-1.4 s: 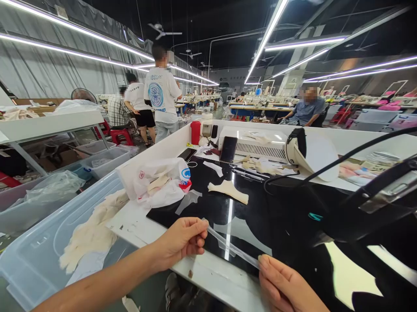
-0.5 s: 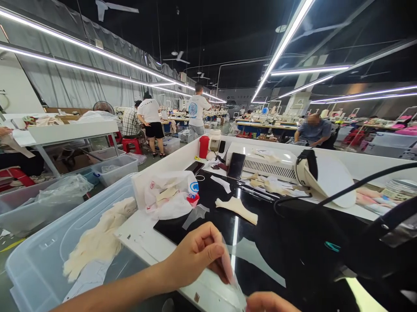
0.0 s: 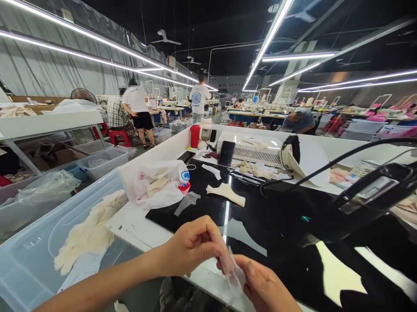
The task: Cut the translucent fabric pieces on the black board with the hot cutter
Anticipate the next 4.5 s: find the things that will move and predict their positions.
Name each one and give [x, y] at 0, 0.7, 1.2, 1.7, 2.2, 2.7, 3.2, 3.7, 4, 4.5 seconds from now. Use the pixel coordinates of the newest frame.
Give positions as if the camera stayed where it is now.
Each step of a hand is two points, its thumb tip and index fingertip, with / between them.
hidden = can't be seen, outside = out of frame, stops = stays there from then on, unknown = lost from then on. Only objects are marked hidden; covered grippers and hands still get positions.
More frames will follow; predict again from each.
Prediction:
translucent fabric piece: [235, 274] [238, 262] [242, 260] [240, 238] [241, 231] [238, 233] [238, 232] [238, 233] [238, 232] [241, 227]
left hand: [224, 245]/[216, 249] [231, 246]/[225, 242] [247, 256]/[233, 254] [244, 230]/[232, 236] [235, 222]/[234, 221] [231, 230]/[227, 231] [231, 228]/[226, 231] [230, 228]/[226, 231] [233, 224]/[229, 229] [243, 237]/[243, 235]
right hand: [240, 259]/[220, 271] [241, 248]/[237, 261] [238, 239]/[236, 255] [246, 239]/[245, 246] [250, 237]/[242, 231] [248, 237]/[241, 234] [249, 236]/[242, 233] [247, 237]/[240, 234] stops

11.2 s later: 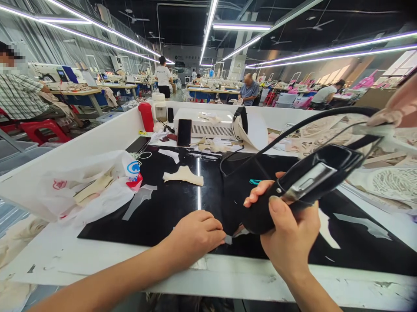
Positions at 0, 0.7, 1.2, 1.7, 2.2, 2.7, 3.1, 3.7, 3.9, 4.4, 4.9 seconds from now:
translucent fabric piece: [227, 239] [230, 237] [231, 237] [231, 235] [230, 236] [232, 237] [231, 236] [231, 237] [231, 236] [206, 229] [199, 229]
black hot cutter: [298, 186] [300, 189] [301, 190] [302, 190] [307, 186] [299, 186] [300, 185] [294, 192] [294, 187] [274, 187] [238, 176]
left hand: [226, 240]/[223, 238] [226, 244]/[226, 236] [229, 245]/[231, 235] [231, 256]/[233, 240] [229, 255]/[232, 241] [231, 256]/[234, 241] [229, 256]/[233, 241] [231, 256]/[231, 242] [231, 255]/[230, 241] [193, 237]/[199, 220] [184, 243]/[185, 229]
right hand: [265, 194]/[277, 178] [268, 194]/[279, 182] [268, 195]/[278, 185] [269, 195]/[279, 185] [271, 191]/[283, 182] [266, 192]/[280, 179] [268, 189]/[280, 178] [266, 194]/[275, 182] [265, 192]/[275, 179] [240, 187]/[255, 177] [205, 183]/[224, 169]

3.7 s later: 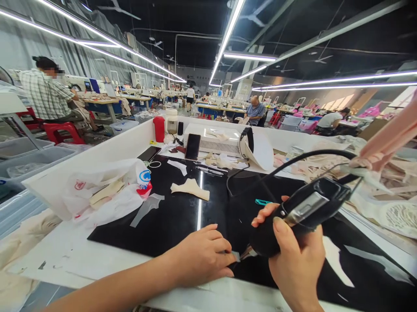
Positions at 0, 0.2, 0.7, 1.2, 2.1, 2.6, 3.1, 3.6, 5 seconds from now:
translucent fabric piece: [235, 257] [235, 255] [211, 244] [202, 244] [195, 248] [196, 249] [198, 249] [209, 245] [203, 241]
black hot cutter: [300, 215] [300, 210] [281, 208] [247, 194] [229, 195] [232, 198] [237, 197] [258, 193] [240, 189]
left hand: [234, 277]/[234, 262] [234, 277]/[233, 261] [197, 251]/[204, 235] [187, 257]/[189, 242] [176, 239]/[181, 240] [175, 240]/[181, 241] [178, 245]/[185, 249] [194, 258]/[210, 236] [190, 270]/[206, 232]
right hand: [272, 214]/[281, 204] [272, 212]/[281, 201] [249, 204]/[262, 197] [217, 198]/[234, 186] [200, 200]/[216, 189] [201, 202]/[216, 191] [209, 201]/[223, 190] [229, 194]/[246, 184] [215, 191]/[231, 183]

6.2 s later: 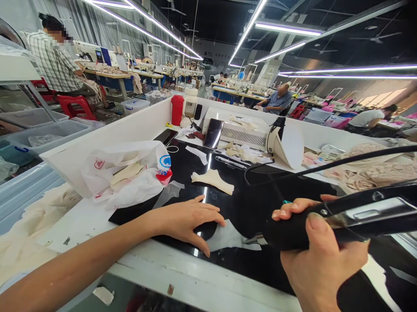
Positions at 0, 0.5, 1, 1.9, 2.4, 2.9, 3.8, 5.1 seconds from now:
translucent fabric piece: [228, 237] [228, 240] [229, 240] [224, 241] [220, 242] [218, 243] [230, 228] [222, 237]
black hot cutter: [349, 218] [328, 200] [316, 197] [310, 202] [305, 204] [290, 207] [328, 209] [318, 198]
left hand: [213, 261]/[229, 229] [213, 264]/[230, 230] [214, 265]/[230, 230] [211, 265]/[230, 230] [208, 267]/[230, 226] [209, 268]/[232, 229] [209, 215]/[212, 218] [226, 268]/[236, 231]
right hand: [302, 208]/[325, 199] [285, 195]/[304, 186] [271, 192]/[290, 182] [265, 200]/[281, 187] [258, 204]/[273, 190] [255, 203]/[268, 190] [290, 199]/[306, 192] [281, 193]/[298, 187]

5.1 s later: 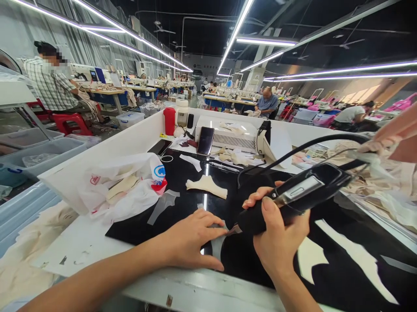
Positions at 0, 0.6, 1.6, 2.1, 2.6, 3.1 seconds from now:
black hot cutter: [292, 196] [288, 201] [293, 202] [297, 209] [307, 216] [298, 223]
right hand: [261, 194]/[277, 188] [260, 196]/[273, 189] [260, 200]/[275, 191] [260, 209]/[275, 196] [264, 216]/[279, 203] [261, 220]/[274, 207]

